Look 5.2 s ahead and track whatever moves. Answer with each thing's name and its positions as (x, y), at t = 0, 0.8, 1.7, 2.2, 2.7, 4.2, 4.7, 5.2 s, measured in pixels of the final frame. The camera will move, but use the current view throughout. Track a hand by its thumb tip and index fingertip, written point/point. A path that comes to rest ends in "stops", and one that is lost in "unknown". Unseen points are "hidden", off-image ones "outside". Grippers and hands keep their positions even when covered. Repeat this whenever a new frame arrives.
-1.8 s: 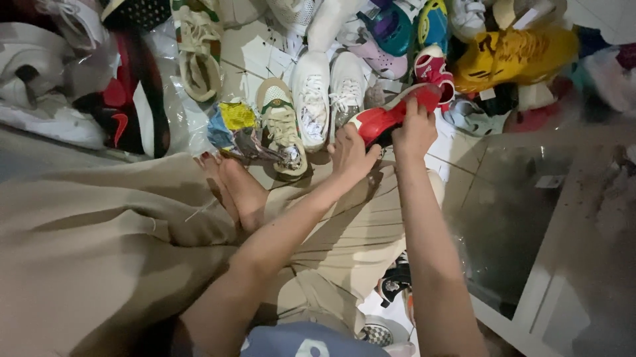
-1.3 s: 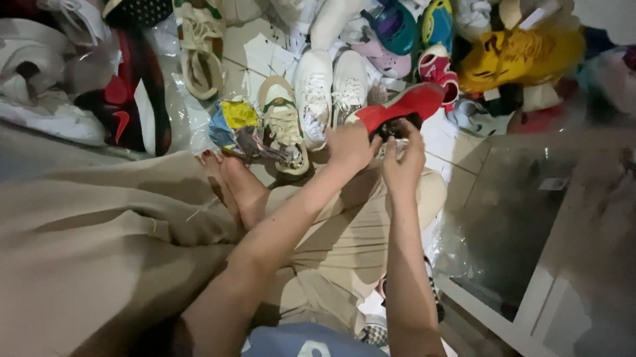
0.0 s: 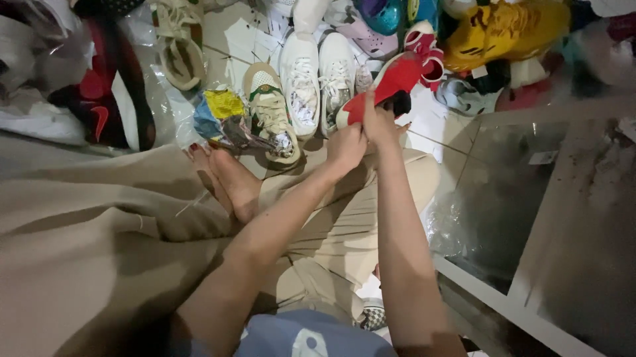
red sneaker with black collar: (383, 91) (385, 88) (437, 84) (420, 93) (396, 91) (411, 85) (383, 90) (381, 91)
white lace-up sneaker: (300, 83) (300, 83) (300, 83) (300, 83) (294, 67) (278, 36) stops
white lace-up sneaker: (336, 81) (336, 81) (336, 81) (336, 72) (331, 68) (323, 63) stops
small off-white paper stuffing roll: (364, 77) (364, 77) (364, 77) (364, 77) (364, 77) (347, 87) (339, 85) (272, 8)
left hand: (365, 130)/(361, 137) (364, 131)/(361, 137) (361, 130)/(357, 127) (335, 130)/(337, 115) (324, 122)/(324, 112) (350, 128)/(344, 120) (343, 95)/(350, 82) (276, 32)/(281, 13)
right hand: (366, 87)/(374, 101) (358, 94)/(373, 106) (404, 110)/(415, 116) (388, 119)/(399, 127) (370, 120)/(381, 129) (382, 117)/(387, 126) (384, 114)/(384, 115) (414, 116)/(414, 111)

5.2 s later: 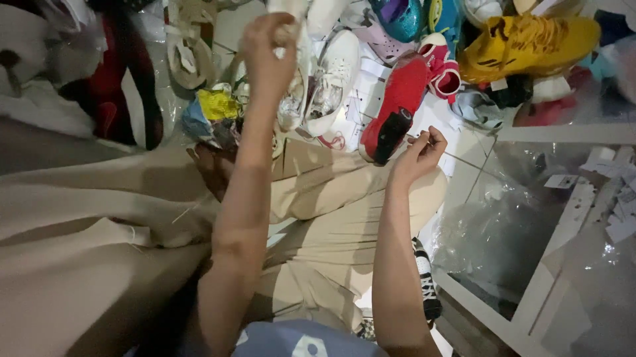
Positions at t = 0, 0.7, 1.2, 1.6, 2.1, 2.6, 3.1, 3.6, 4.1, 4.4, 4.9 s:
red sneaker with black collar: (396, 107) (396, 107) (398, 104) (399, 98) (400, 98) (400, 99) (405, 94) (406, 98) (404, 100) (396, 107) (396, 107)
small off-white paper stuffing roll: (286, 16) (362, 97) (368, 104) stops
left hand: (289, 41)/(295, 21) (348, 97)/(354, 81) (317, 34)/(302, 67) outside (344, 54)/(343, 13) (277, 16)/outside (274, 63)/(265, 43) (347, 23)/outside (333, 30)/outside stops
right hand: (429, 135)/(428, 130) (419, 132)/(421, 125) (405, 126)/(405, 123) (385, 128)/(390, 118) (383, 126)/(389, 118) (381, 128)/(387, 122) (377, 134)/(380, 123) (371, 135)/(373, 125) (383, 118)/(382, 113) outside outside

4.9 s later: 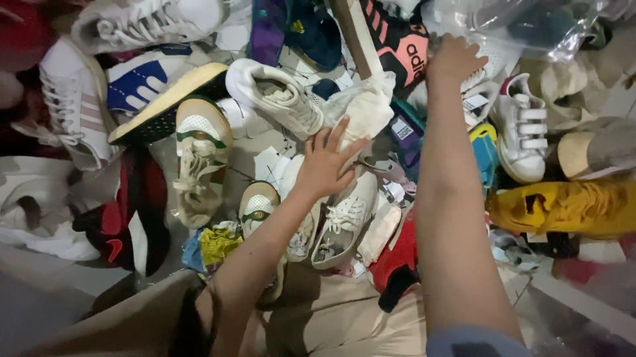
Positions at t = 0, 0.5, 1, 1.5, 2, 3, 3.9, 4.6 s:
red sneaker with black collar: (399, 258) (399, 258) (399, 258) (399, 258) (430, 267) (427, 293) (433, 296) (426, 255)
small crumpled newspaper piece: hidden (494, 83) (442, 265) (431, 335) (459, 330) (378, 276) (461, 334) (404, 299)
left hand: (353, 168)/(367, 139) (353, 172)/(362, 136) (409, 257)/(419, 240) (431, 321)/(425, 289) (397, 288)/(392, 275) (385, 287)/(375, 264) (422, 345)/(422, 305) (398, 301)/(385, 297)
right hand: (441, 58)/(445, 42) (509, 82)/(500, 73) (456, 279)/(472, 265) (425, 356)/(450, 338) (455, 318)/(463, 318) (387, 326)/(380, 312) (454, 322)/(473, 322) (401, 316)/(403, 298)

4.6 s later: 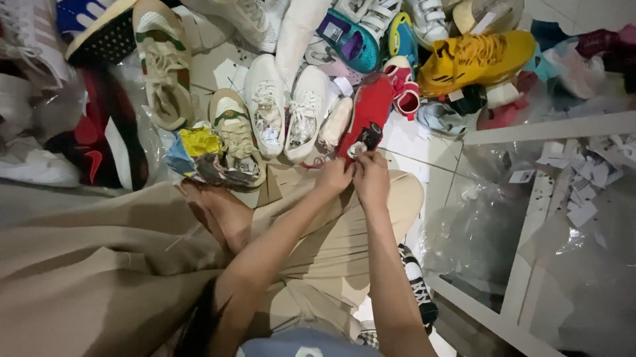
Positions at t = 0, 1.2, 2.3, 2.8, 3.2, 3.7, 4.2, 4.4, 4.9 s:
red sneaker with black collar: (367, 117) (361, 107) (355, 108) (358, 108) (355, 126) (364, 122) (365, 111) stops
large crumpled newspaper wad: hidden hidden hidden outside (351, 48) (411, 81) (415, 138) (400, 158) (366, 155)
crumpled white paper: hidden hidden hidden outside (306, 29) (312, 75) stops
left hand: (355, 163)/(345, 169) (349, 169)/(349, 171) (358, 175)/(354, 173) (359, 175)/(355, 170) (361, 177)/(356, 177) (360, 183)/(355, 171) (364, 160)/(345, 158) (355, 164)/(343, 169) (348, 169)/(344, 174)
right hand: (358, 164)/(356, 150) (329, 136)/(352, 132) outside outside (360, 31)/(403, 5) (430, 75)/(461, 61) (426, 141)/(442, 136) (408, 156)/(427, 159) (364, 168)/(378, 157)

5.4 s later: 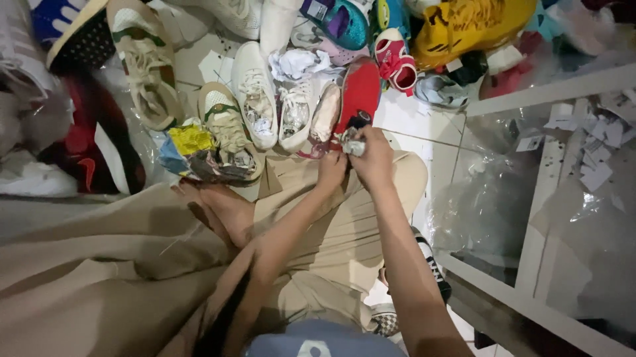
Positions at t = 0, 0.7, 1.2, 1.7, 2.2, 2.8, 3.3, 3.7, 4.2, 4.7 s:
large crumpled newspaper wad: (353, 145) (348, 135) (355, 136) (352, 136) (351, 132) (368, 137) (364, 149) (362, 152) (407, 160) (474, 122)
left hand: (342, 154)/(344, 161) (344, 146)/(344, 159) (349, 144)/(340, 143) (342, 149)/(337, 153) (343, 140)/(337, 147) (367, 162)/(354, 119) (355, 146)/(360, 135) (355, 138)/(356, 134) (345, 154)/(355, 132) (347, 157)/(353, 125)
right hand: (351, 154)/(357, 139) (359, 146)/(356, 130) (349, 145)/(362, 122) (353, 148)/(359, 132) (350, 142)/(352, 125) (364, 133)/(372, 128) (357, 162)/(369, 155) (350, 167)/(363, 160) (388, 158)/(390, 156) (490, 123)/(484, 113)

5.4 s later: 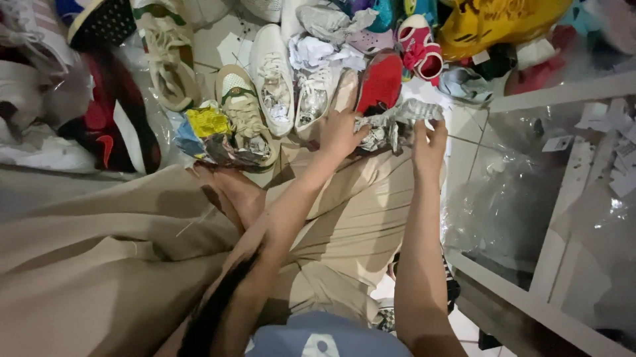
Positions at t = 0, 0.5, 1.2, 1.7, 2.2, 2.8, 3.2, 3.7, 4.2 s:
large crumpled newspaper wad: (388, 129) (388, 122) (380, 125) (375, 129) (368, 126) (371, 125) (377, 123) (371, 125) (367, 128)
left hand: (368, 127)/(362, 121) (378, 149)/(380, 133) (370, 138)/(354, 110) (364, 132)/(360, 111) (360, 143)/(352, 114) (368, 142)/(350, 119) (369, 141)/(355, 115) (366, 140)/(355, 145) (366, 146)/(351, 149)
right hand: (420, 123)/(435, 116) (376, 126)/(384, 126) (374, 140)/(380, 136) (384, 144)/(382, 120) (370, 142)/(369, 126) (369, 129)/(383, 124) (378, 132)/(387, 127) (372, 137)/(376, 129) (372, 141)/(376, 129)

